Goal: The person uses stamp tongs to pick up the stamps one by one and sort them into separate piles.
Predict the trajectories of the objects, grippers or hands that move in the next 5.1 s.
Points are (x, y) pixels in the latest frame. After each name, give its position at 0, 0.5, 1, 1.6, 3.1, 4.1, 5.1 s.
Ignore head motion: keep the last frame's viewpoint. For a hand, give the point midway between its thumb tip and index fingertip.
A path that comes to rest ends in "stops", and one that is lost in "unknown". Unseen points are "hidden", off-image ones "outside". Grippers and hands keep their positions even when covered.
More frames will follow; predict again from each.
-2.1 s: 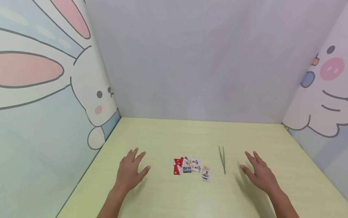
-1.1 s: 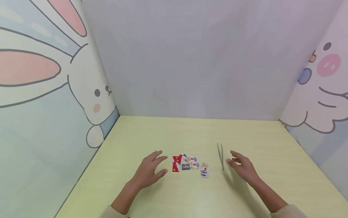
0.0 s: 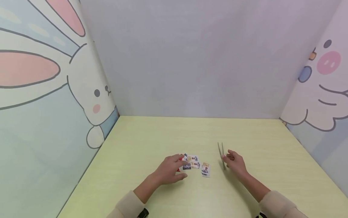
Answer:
metal stamp tongs: (222, 156) (222, 156) (222, 156) (222, 155) (222, 151) (223, 153) (217, 161)
left hand: (187, 172) (192, 173) (197, 178) (205, 180) (203, 182) stops
right hand: (227, 155) (224, 155) (222, 159) (222, 157) (226, 156) (228, 158) (223, 166)

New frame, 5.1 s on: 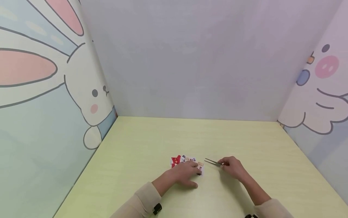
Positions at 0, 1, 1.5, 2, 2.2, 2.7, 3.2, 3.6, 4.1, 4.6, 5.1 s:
metal stamp tongs: (216, 163) (215, 166) (216, 166) (215, 165) (215, 165) (215, 165) (219, 163) (218, 163) (216, 159) (212, 154) (207, 151)
white and orange illustrated stamp: (201, 167) (201, 167) (202, 167) (201, 166) (201, 166) (202, 165) (204, 164) (203, 161) (203, 156) (199, 151) (193, 148)
left hand: (201, 183) (201, 184) (200, 183) (201, 183) (201, 182) (201, 183) (200, 182) (197, 180) (191, 173) (185, 171) (180, 172)
right hand: (222, 168) (220, 169) (221, 171) (221, 170) (220, 168) (221, 169) (224, 168) (223, 168) (222, 164) (217, 158) (211, 155)

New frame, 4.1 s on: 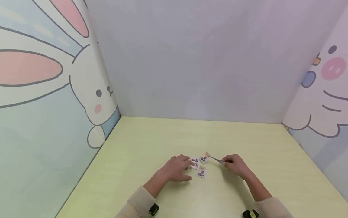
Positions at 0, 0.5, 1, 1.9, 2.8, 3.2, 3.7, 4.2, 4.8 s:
metal stamp tongs: (219, 160) (215, 156) (209, 152) (200, 145) (193, 141) (191, 141) (194, 141) (196, 144) (199, 147)
white and orange illustrated stamp: (204, 157) (200, 152) (194, 149) (188, 142) (181, 138) stops
left hand: (193, 174) (187, 172) (182, 173) (183, 181) stops
right hand: (224, 165) (219, 160) (213, 157) (204, 149) (196, 144) (195, 145) (196, 145) (199, 148) (204, 152)

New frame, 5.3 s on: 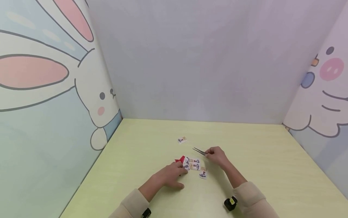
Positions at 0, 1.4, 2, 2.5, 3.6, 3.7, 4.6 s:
metal stamp tongs: (202, 153) (201, 168) (199, 167) (200, 167) (213, 161) (214, 159) (215, 150)
dark rectangular stamp: (186, 167) (186, 167) (186, 167) (187, 167) (199, 157) (200, 156) (202, 144)
left hand: (186, 183) (186, 182) (187, 182) (186, 181) (189, 177) (190, 177) (193, 176)
right hand: (207, 157) (207, 172) (204, 171) (204, 171) (218, 166) (219, 164) (220, 154)

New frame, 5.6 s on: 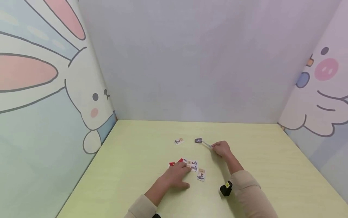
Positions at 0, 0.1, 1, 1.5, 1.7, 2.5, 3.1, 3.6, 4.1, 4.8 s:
metal stamp tongs: (210, 146) (210, 146) (212, 146) (211, 148) (211, 150) (212, 157) (210, 164) (207, 168) (207, 170) (210, 166)
right hand: (214, 149) (214, 150) (215, 151) (215, 154) (216, 156) (217, 163) (215, 170) (214, 173) (213, 175) (216, 172)

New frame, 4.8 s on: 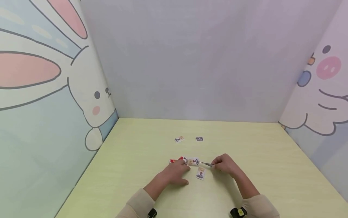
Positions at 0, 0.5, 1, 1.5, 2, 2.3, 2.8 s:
metal stamp tongs: (209, 164) (211, 164) (212, 163) (208, 159) (204, 155) (201, 152) (197, 148)
white and orange illustrated stamp: (193, 162) (195, 160) (197, 159) (192, 154) (189, 150) (187, 148) (183, 143)
left hand: (190, 179) (190, 178) (189, 178) (181, 180) (176, 182) (175, 185) (176, 189)
right hand: (215, 169) (216, 170) (217, 168) (213, 164) (208, 159) (206, 157) (202, 152)

